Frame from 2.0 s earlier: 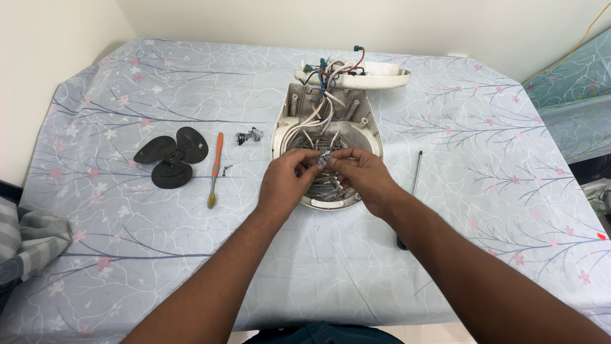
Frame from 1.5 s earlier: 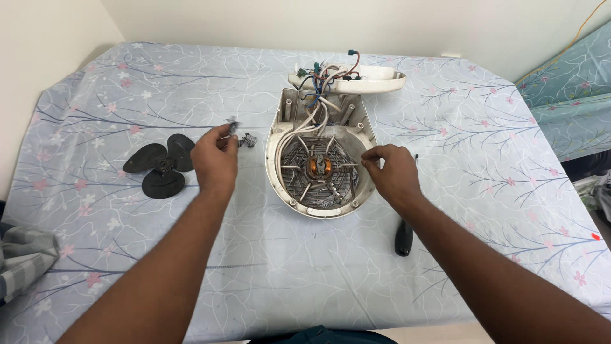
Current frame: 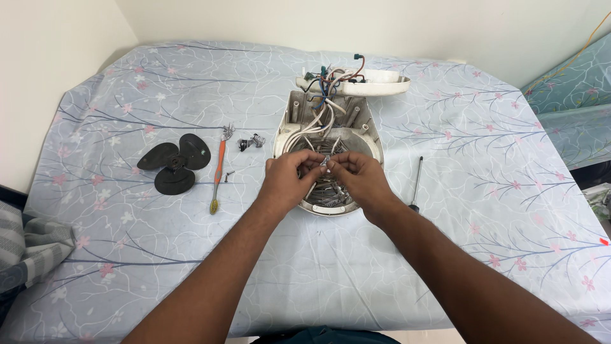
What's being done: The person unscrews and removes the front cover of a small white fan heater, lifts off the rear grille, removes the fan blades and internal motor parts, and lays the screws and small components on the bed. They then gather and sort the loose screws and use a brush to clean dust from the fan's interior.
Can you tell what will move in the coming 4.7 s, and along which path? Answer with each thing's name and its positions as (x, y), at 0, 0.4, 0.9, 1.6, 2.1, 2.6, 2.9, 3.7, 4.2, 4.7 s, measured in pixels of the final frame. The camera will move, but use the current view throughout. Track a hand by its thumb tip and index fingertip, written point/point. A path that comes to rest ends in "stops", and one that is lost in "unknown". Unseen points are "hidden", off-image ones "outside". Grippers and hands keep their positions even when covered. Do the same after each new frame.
twisted grey debris scrap: (327, 163) (256, 139) hidden hidden hidden (235, 160) stops
crumpled white paper scrap: hidden hidden hidden hidden hidden hidden hidden (309, 155) (323, 146) (282, 127)
left hand: (325, 169)/(324, 159) (256, 143)/(250, 138) (254, 153)/(247, 149) (264, 163)/(261, 155) (267, 164)/(266, 157) (279, 159)/(273, 153) (281, 162)/(275, 155) (282, 163)/(275, 156) (313, 152)/(307, 146) (277, 138)/(270, 139)
right hand: (331, 164)/(328, 165) (356, 169)/(353, 167) (343, 195)/(339, 190) (337, 203)/(334, 199) (333, 196)/(332, 192) (313, 158)/(313, 153) (313, 160)/(313, 157) (314, 153)/(315, 149) (334, 148)/(332, 154) (342, 158)/(338, 162)

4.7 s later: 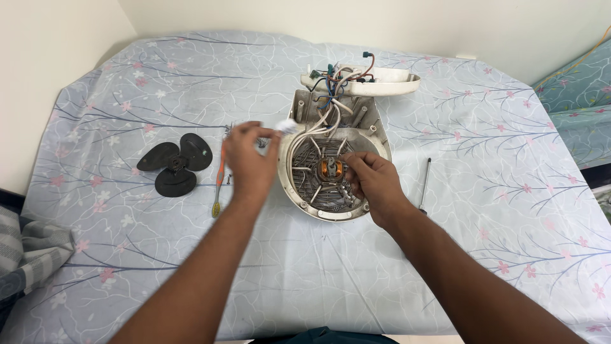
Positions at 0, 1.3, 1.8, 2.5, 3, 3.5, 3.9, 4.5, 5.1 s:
crumpled white paper scrap: hidden hidden hidden (333, 161) (333, 152) (304, 146) hidden hidden hidden
left hand: (280, 137)/(273, 138) (287, 153)/(281, 146) (285, 158)/(281, 152) (301, 163)/(296, 157) (325, 163)/(321, 161) (294, 156)/(290, 156) (240, 141)/(237, 142) (252, 161)/(250, 157) (250, 168)/(249, 165)
right hand: (348, 159)/(343, 163) (340, 201)/(345, 197) (349, 198)/(344, 195) (334, 166)/(335, 173) (340, 155)/(336, 158) (342, 154)/(338, 156) (361, 156)/(361, 158) (349, 162)/(345, 151) (354, 158)/(346, 149)

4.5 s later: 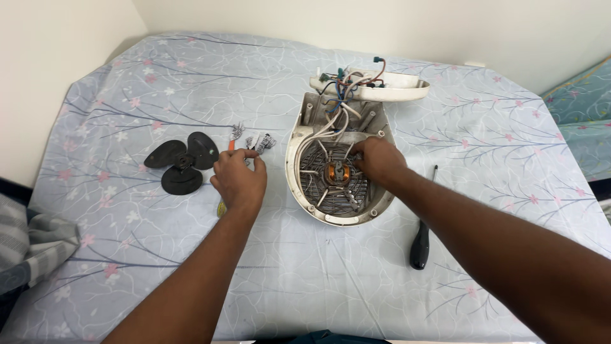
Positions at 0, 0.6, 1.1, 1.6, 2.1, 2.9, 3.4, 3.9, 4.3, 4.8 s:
left hand: (258, 161)/(255, 157) (255, 168)/(254, 165) (250, 167)/(248, 165) (256, 167)/(254, 164) (261, 168)/(260, 164) (260, 167)/(258, 164) (259, 168)/(258, 165) (324, 153)/(320, 142) (334, 147)/(330, 146) (285, 136)/(280, 137)
right hand: (355, 165)/(351, 155) (359, 162)/(352, 153) (360, 161)/(354, 156) (364, 156)/(360, 152) (365, 163)/(362, 159) (361, 165)/(362, 164) (360, 162)/(360, 159) (354, 144)/(350, 143) (353, 149)/(347, 148) (352, 171)/(350, 171)

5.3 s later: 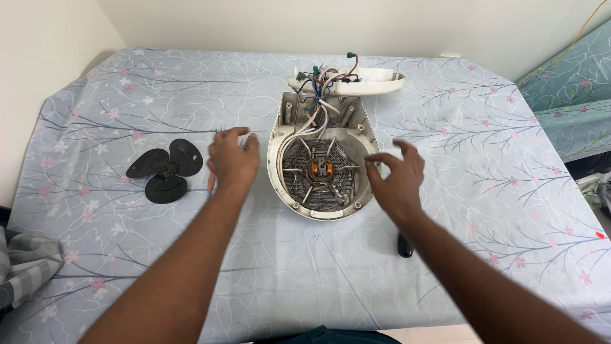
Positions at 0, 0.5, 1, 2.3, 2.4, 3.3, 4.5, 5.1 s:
left hand: (254, 140)/(246, 132) (283, 160)/(272, 142) (285, 164)/(275, 144) (323, 148)/(319, 134) (320, 147)/(316, 135) (287, 137)/(282, 123) (311, 151)/(316, 140) (309, 150)/(313, 142)
right hand: (367, 168)/(367, 161) (362, 167)/(352, 157) (355, 157)/(358, 161) (331, 146)/(329, 142) (327, 148)/(324, 143) (323, 181)/(330, 169) (323, 146)/(318, 150) (327, 145)/(320, 152)

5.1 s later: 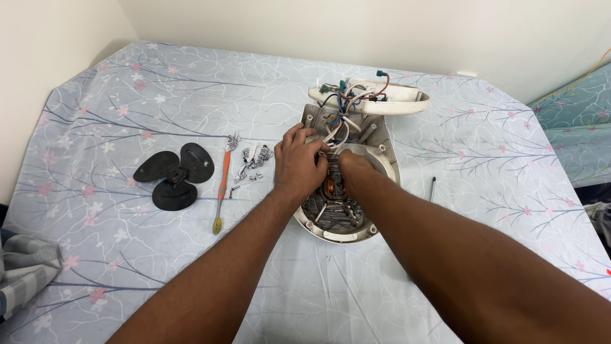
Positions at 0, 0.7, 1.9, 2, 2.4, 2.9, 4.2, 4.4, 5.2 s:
left hand: (321, 160)/(326, 153) (318, 152)/(322, 144) (257, 153)/(254, 149) (254, 154)/(246, 146) (258, 172)/(259, 167) (253, 174)/(253, 168) (281, 169)/(282, 162) (273, 170)/(275, 162) (282, 169)/(281, 158)
right hand: (338, 155)/(329, 161) (361, 146)/(343, 155) (385, 170)/(378, 153) (382, 168)/(369, 152) (348, 168)/(352, 176) (354, 163)/(350, 171) (356, 170)/(356, 178) (353, 172)/(355, 181) (378, 172)/(369, 160)

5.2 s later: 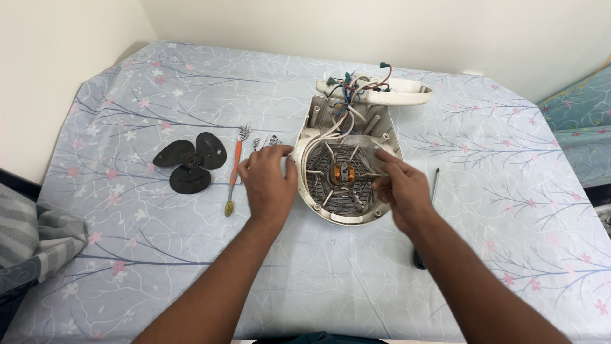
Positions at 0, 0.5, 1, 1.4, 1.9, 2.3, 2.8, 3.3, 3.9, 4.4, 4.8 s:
white fan heater housing with wired base: (348, 157) (348, 157) (348, 157) (345, 156) (342, 156) (340, 156) (338, 157) (334, 160) (339, 159) (337, 155) (341, 155)
left hand: (291, 160)/(289, 150) (340, 162)/(340, 154) (256, 150)/(248, 135) (293, 170)/(286, 159) (293, 171)/(283, 157) (291, 172)/(281, 158) (295, 166)/(273, 135) (305, 149)/(292, 122) (298, 162)/(274, 147) (286, 162)/(280, 162) (285, 131)/(285, 130)
right hand: (382, 165)/(374, 154) (370, 163)/(346, 159) (426, 186)/(412, 186) (391, 193)/(397, 189) (385, 196)/(389, 190) (384, 195)/(388, 189) (396, 182)/(411, 172) (373, 167)/(389, 147) (395, 142)/(387, 151) (388, 143)/(380, 158) (393, 152)/(390, 147)

